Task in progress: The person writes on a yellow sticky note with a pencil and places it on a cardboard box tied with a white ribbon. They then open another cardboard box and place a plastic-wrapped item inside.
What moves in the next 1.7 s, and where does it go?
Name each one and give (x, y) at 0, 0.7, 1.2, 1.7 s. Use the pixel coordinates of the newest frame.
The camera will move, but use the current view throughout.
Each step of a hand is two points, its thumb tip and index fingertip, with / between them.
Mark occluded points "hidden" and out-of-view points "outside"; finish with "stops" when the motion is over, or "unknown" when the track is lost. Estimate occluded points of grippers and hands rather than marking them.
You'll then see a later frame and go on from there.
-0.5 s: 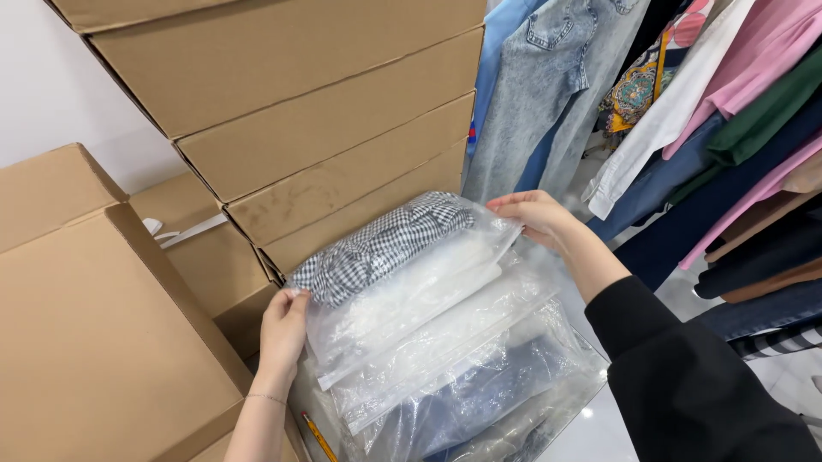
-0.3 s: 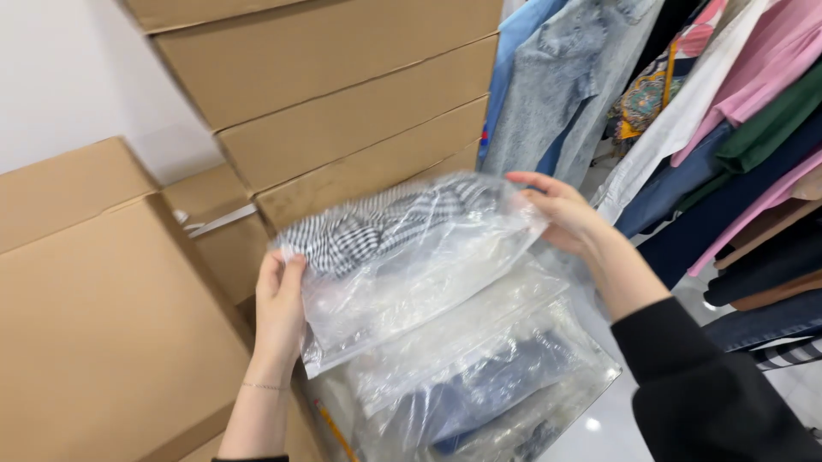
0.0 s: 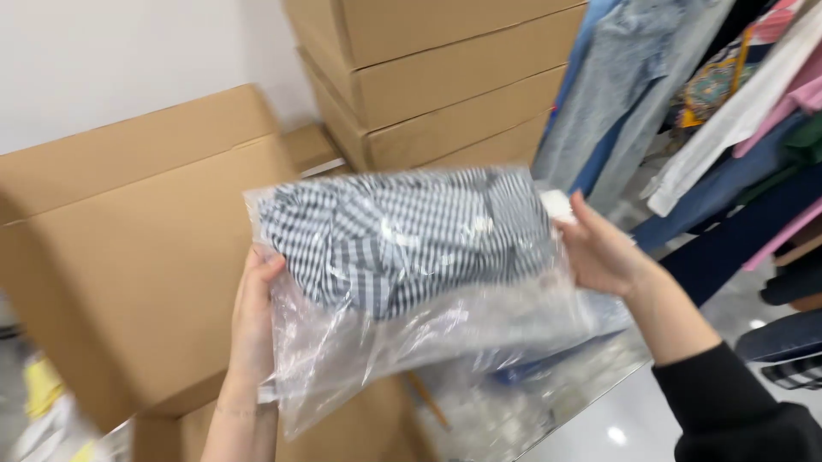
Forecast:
black-and-white gingham garment in a clear plastic bag: (411, 269) (287, 455) (287, 457) outside
left hand: (281, 263)/(274, 279) outside outside/(252, 438) (55, 367)/(58, 345)
right hand: (570, 199)/(522, 226) (351, 413)/(374, 368) (295, 453)/(292, 406) (402, 398)/(416, 359)

